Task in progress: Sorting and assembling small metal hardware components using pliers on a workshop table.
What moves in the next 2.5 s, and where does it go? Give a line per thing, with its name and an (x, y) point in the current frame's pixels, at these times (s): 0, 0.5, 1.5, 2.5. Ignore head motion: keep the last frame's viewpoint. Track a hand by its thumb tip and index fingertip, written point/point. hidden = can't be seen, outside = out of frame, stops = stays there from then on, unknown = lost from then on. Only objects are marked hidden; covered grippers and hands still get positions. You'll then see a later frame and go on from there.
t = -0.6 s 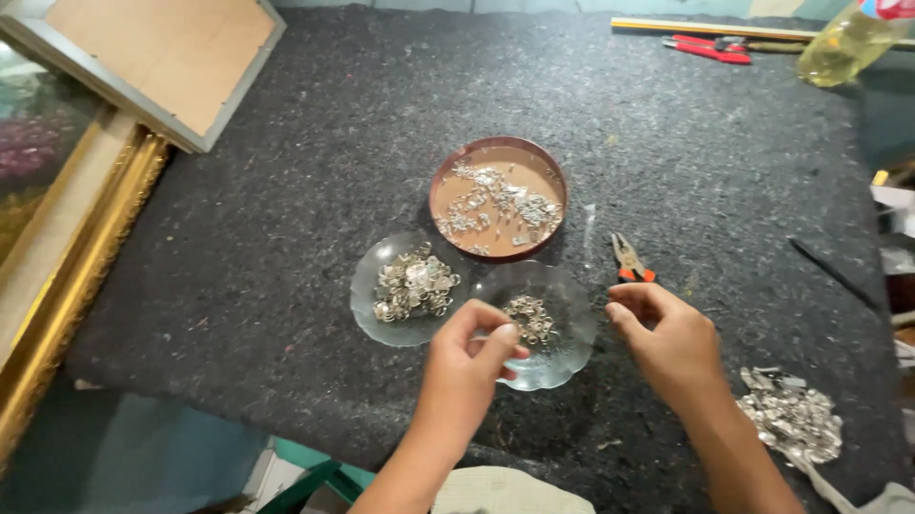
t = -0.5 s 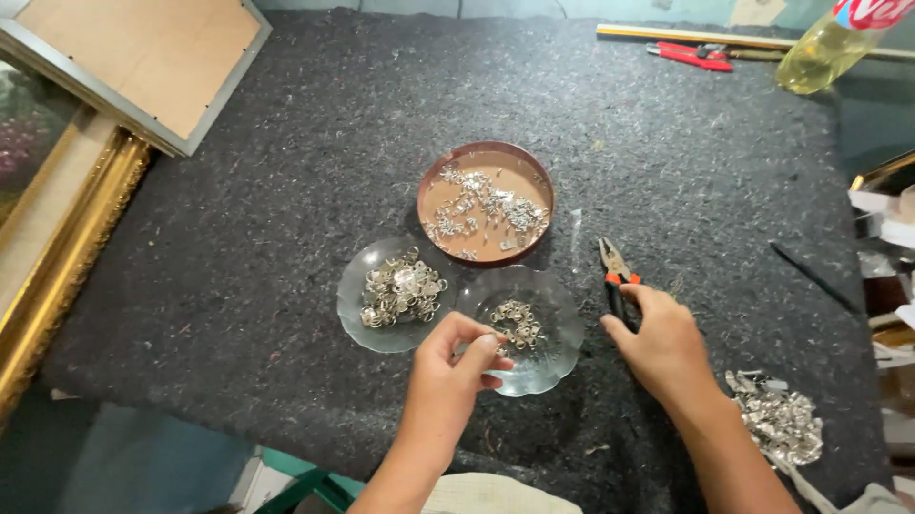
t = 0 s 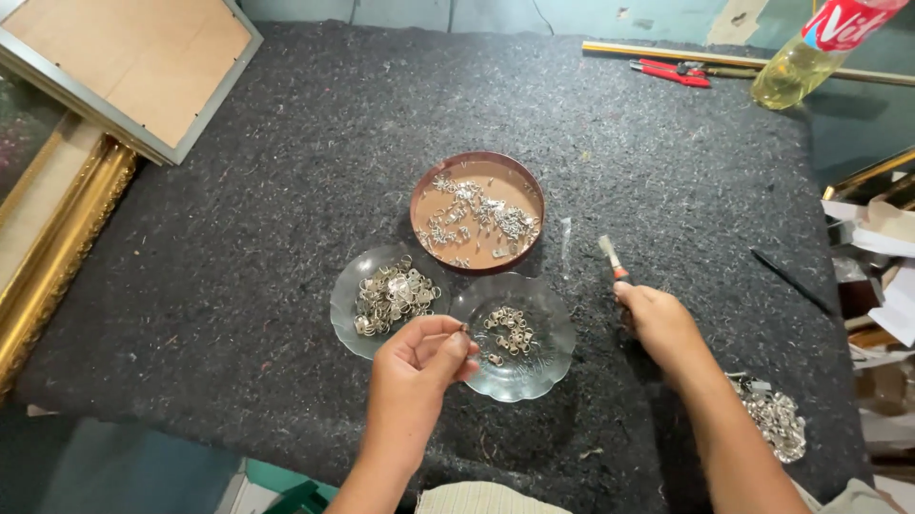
pliers with black and orange handles: (620, 277) (546, 359) (434, 393) (574, 335)
small metal hardware piece: (466, 328) (460, 302) (388, 291) (412, 283)
left hand: (462, 338)/(465, 331) (449, 305)/(460, 303) (379, 284)/(384, 290) (409, 291)/(407, 294)
right hand: (620, 288)/(636, 316) (554, 354)/(513, 362) (451, 402)/(426, 445) (566, 357)/(562, 359)

